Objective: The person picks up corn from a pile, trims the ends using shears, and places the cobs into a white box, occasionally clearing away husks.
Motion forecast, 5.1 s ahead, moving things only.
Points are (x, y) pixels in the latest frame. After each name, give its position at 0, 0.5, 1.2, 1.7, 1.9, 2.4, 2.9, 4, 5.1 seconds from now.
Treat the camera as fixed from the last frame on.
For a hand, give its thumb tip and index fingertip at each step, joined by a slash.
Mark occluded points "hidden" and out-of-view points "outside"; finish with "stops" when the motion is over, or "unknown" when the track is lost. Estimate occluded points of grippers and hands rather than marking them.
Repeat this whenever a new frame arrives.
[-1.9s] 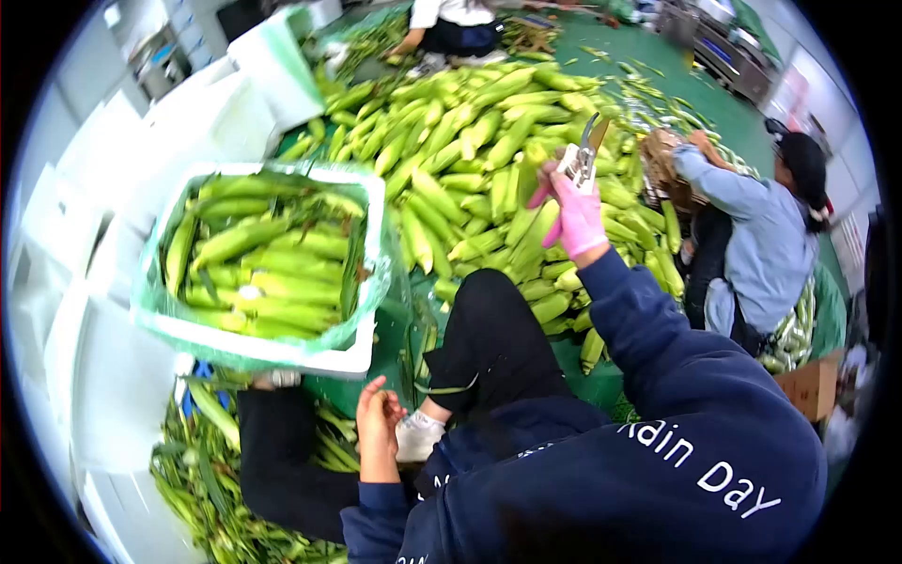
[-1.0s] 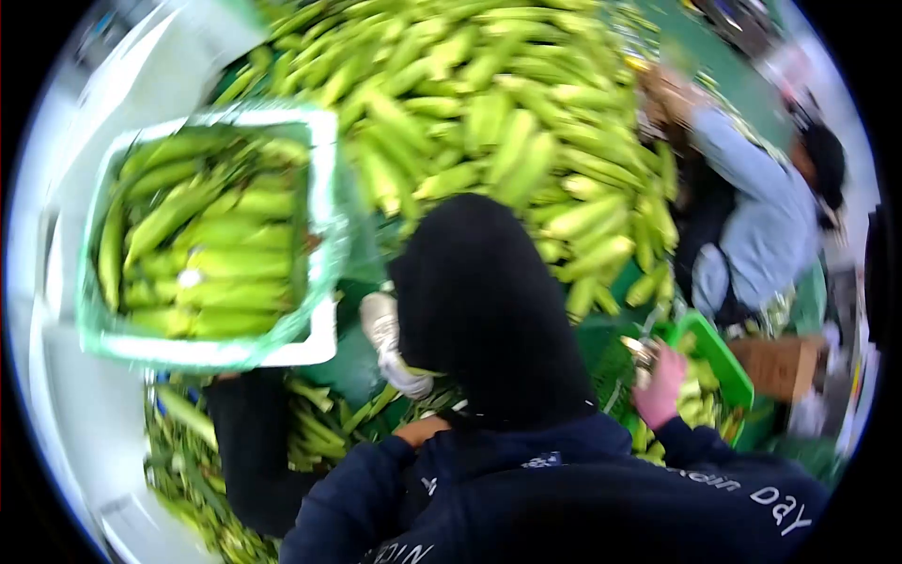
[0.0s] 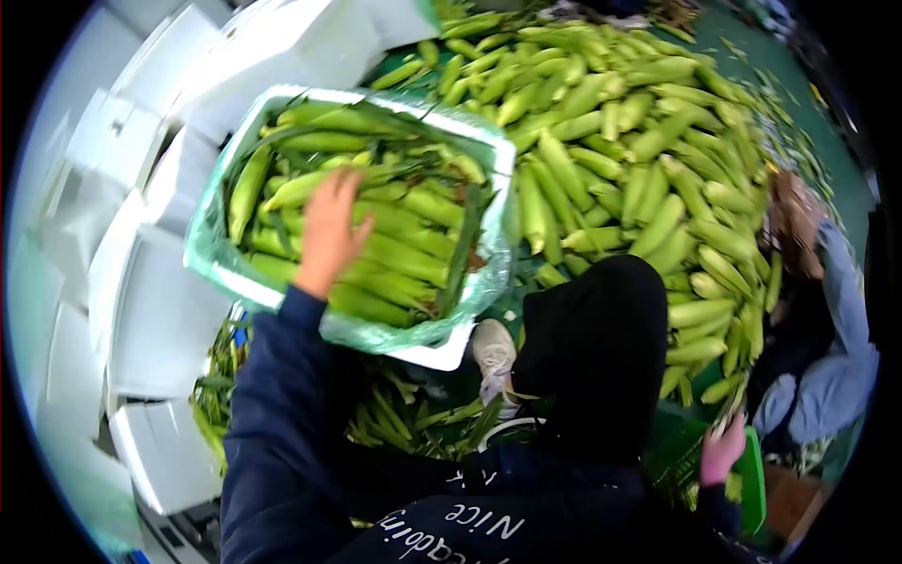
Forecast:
pink-handled pruning shears: (727, 416) (567, 464) (410, 467) (431, 454) (427, 463) (422, 435) (407, 466) (485, 436) (701, 258)
green ear of corn: (324, 183) (325, 267) (391, 473) (379, 503) (377, 483) (316, 425) (345, 442) (455, 423) (687, 228)
bunch of peeled corn husks: hidden hidden hidden hidden hidden hidden hidden (382, 346) (251, 517)
left hand: (371, 210)/(359, 174) (291, 233)/(317, 232) (370, 484)/(370, 460) (333, 508)/(365, 481) (350, 490)/(363, 466) (254, 455)/(266, 440) (271, 460)/(289, 442) (422, 411)/(445, 401) (255, 519)/(233, 526)
right hand: (713, 432)/(736, 408) (566, 509)/(536, 465) (422, 495)/(394, 452) (438, 486)/(427, 465) (435, 496)/(419, 471) (422, 451)/(409, 414) (408, 493)/(400, 473) (467, 461)/(450, 430) (709, 238)/(690, 226)

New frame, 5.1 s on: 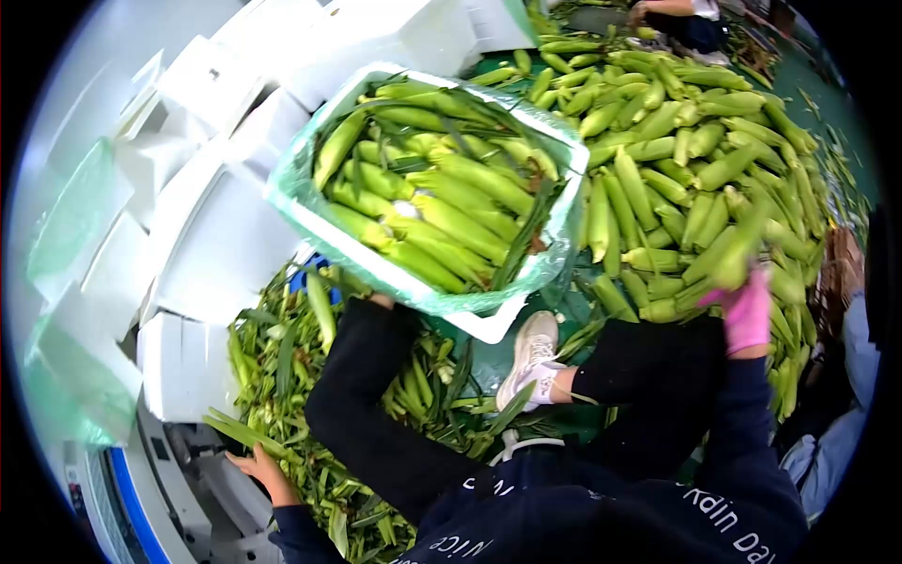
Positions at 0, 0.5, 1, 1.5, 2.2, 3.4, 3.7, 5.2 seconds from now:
pink-handled pruning shears: (747, 279) (577, 393) (559, 382) (485, 402) (483, 422) (447, 434) (479, 395) (678, 348)
green ear of corn: (457, 226) (462, 230) (458, 258) (402, 407) (399, 450) (369, 405) (336, 425) (643, 340)
bunch of peeled corn husks: (248, 436) (256, 442) (263, 449) (271, 455) stops
left hand: (251, 445)/(225, 446) (453, 209)/(436, 200) (458, 277)/(454, 250) (382, 417)/(417, 401) (378, 467)/(414, 434) (329, 396)/(361, 378) (301, 418)/(337, 406) (495, 390)/(485, 387)
right hand: (757, 258)/(741, 246) (592, 376)/(567, 385) (554, 384)/(542, 387) (479, 438)/(474, 392) (483, 458)/(466, 442) (445, 453)/(437, 426) (479, 423)/(459, 418) (673, 339)/(646, 344)

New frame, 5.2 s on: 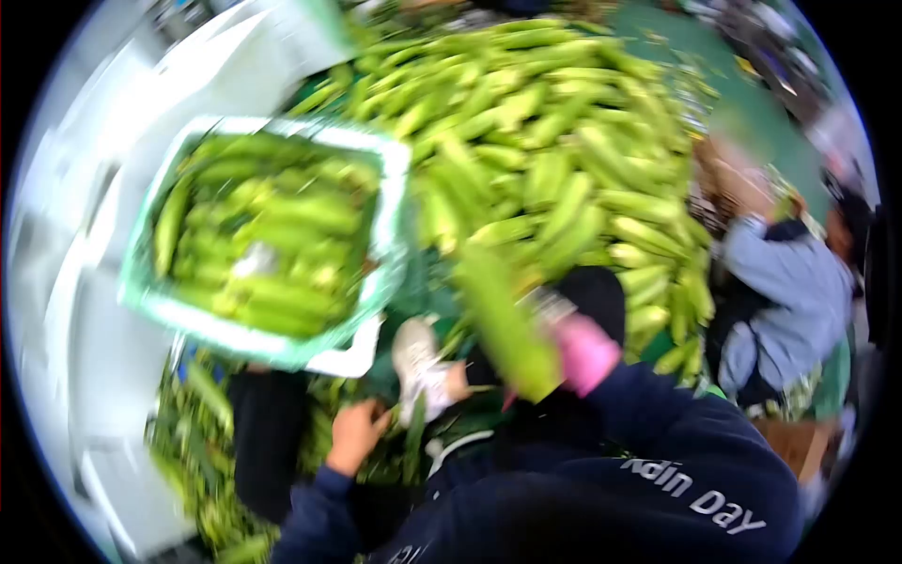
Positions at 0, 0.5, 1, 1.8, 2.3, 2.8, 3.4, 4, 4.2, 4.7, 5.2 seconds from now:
pink-handled pruning shears: (547, 317) (510, 310) (444, 388) (381, 444) (395, 472) (352, 447) (404, 500) (391, 442) (358, 437) (382, 431) (407, 403)
green ear of corn: hidden (319, 303) (235, 354) (348, 493) (280, 481) (281, 447) (297, 515) (287, 545) (302, 512) (370, 465) (384, 420)
left hand: (389, 415)/(379, 415) (318, 318)/(316, 285) (250, 351)/(223, 316) (344, 457)/(345, 439) (235, 474)/(251, 455) (237, 498)/(238, 461) (247, 481)/(282, 490) outside/(271, 519) (297, 547)/(259, 475) (392, 492)/(320, 426) (371, 442)/(357, 452)
right hand: (537, 312)/(511, 325) (527, 285)/(505, 299) (443, 429)/(421, 389) (393, 462)/(365, 427) (404, 503)/(377, 471) (348, 472)/(333, 429) (436, 527)/(402, 525) (401, 455)/(394, 430) (359, 466)/(355, 453) (382, 466)/(374, 448) (400, 433)/(388, 408)

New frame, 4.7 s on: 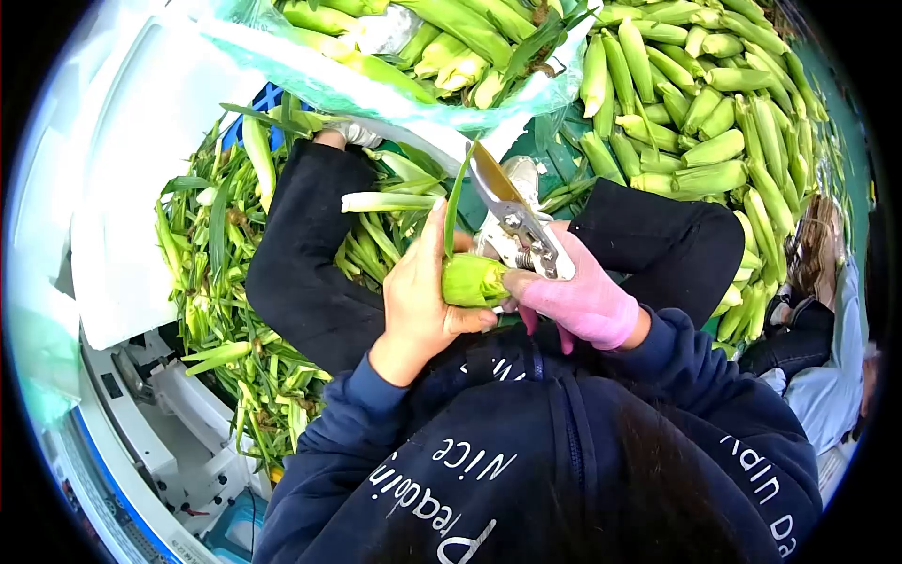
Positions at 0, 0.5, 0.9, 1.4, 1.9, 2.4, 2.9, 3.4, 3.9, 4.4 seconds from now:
pink-handled pruning shears: (527, 237) (555, 221) (598, 207) (769, 183) (706, 187) (523, 258) (475, 253) (500, 295) (454, 237) (484, 369)
green ear of corn: (475, 281) (508, 231) (518, 250) (696, 143) hidden hidden hidden hidden hidden hidden
green ear of corn: (462, 21) (462, 21) (462, 21) (462, 21) (478, 6) (368, 244) (414, 257) (291, 205) (340, 233) (297, 338)
left hand: (504, 326)/(435, 202) (488, 251)/(462, 258) (468, 214)/(482, 230) (426, 37)/(433, 48) (469, 19)/outside (371, 171)/(378, 157) (435, 269)/(391, 228) (196, 227)/(218, 209) (259, 275)/(270, 242) (235, 268)/(284, 276)
right hand: (510, 283)/(495, 259) (530, 254)/(526, 218) (574, 233)/(544, 207) (757, 177)/(741, 169) (687, 193)/(676, 167) (504, 306)/(491, 220) (475, 284)/(460, 228) (482, 332)/(472, 277) (431, 272)/(425, 222) (503, 424)/(447, 400)

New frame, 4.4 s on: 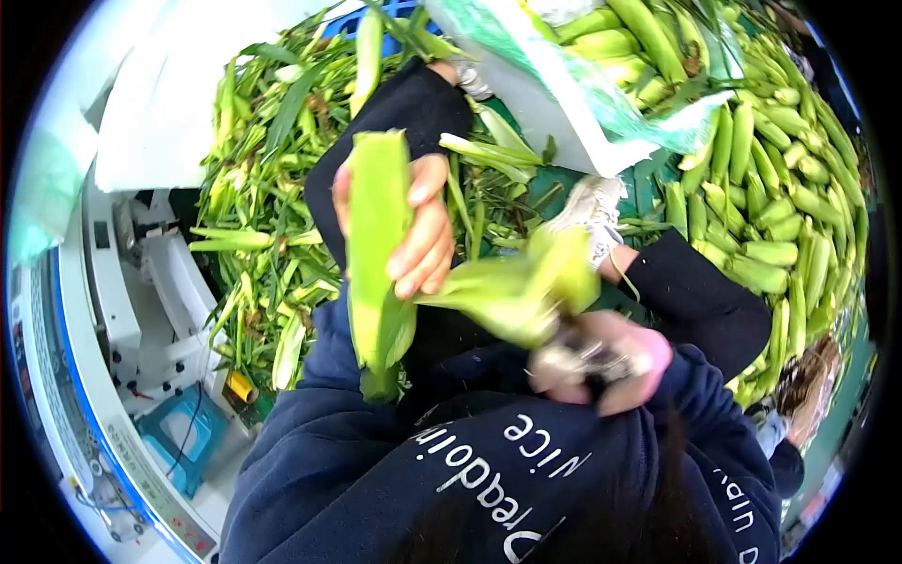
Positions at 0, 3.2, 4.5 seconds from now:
pink-handled pruning shears: (592, 360) (660, 252) (827, 326)
left hand: (349, 145)/(417, 179) (635, 261)/(604, 238) (532, 163)/(516, 129)
right hand: (593, 418)/(537, 378) (639, 273)/(634, 256) (825, 313)/(814, 302)

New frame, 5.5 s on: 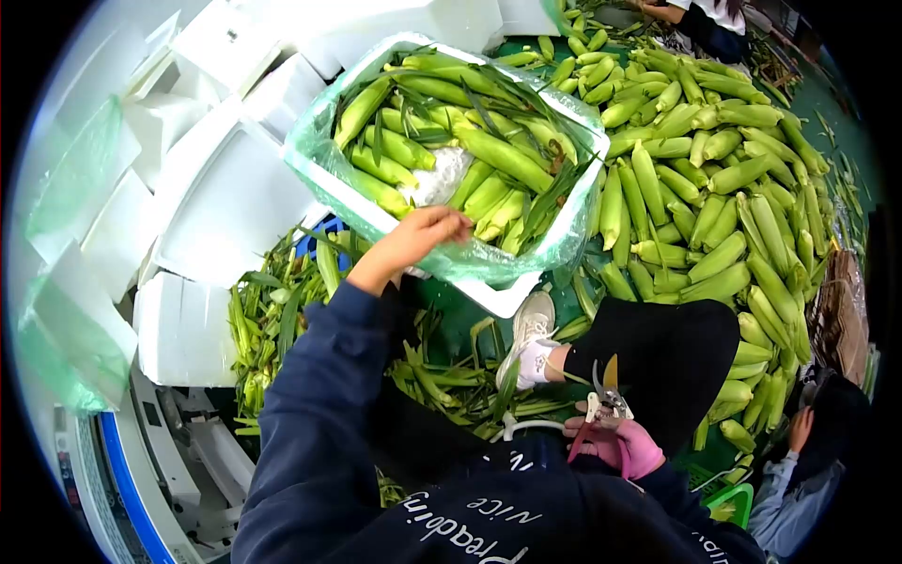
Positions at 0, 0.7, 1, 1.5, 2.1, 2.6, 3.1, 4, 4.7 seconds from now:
pink-handled pruning shears: (602, 409) (603, 397) (587, 381) (506, 369) (495, 412) (488, 392) (451, 378) (510, 360) (549, 364)
green ear of corn: hidden (441, 176) (445, 364) (444, 405) (418, 445) (332, 350) (357, 362) (461, 392) (507, 376)
left hand: (458, 224)/(469, 224) (456, 226)/(440, 185) (433, 334)/(469, 339) (451, 385)/(467, 378) (400, 426)/(452, 442) (287, 342)/(296, 331) (320, 364)/(325, 349) (476, 409)/(467, 368) (514, 400)/(486, 367)
right hand: (605, 417)/(583, 407) (602, 414)/(574, 419) (574, 405)/(563, 371) (502, 397)/(491, 364) (494, 449)/(468, 431) (483, 421)/(477, 393) (435, 398)/(435, 383) (489, 390)/(484, 361) (525, 391)/(523, 362)

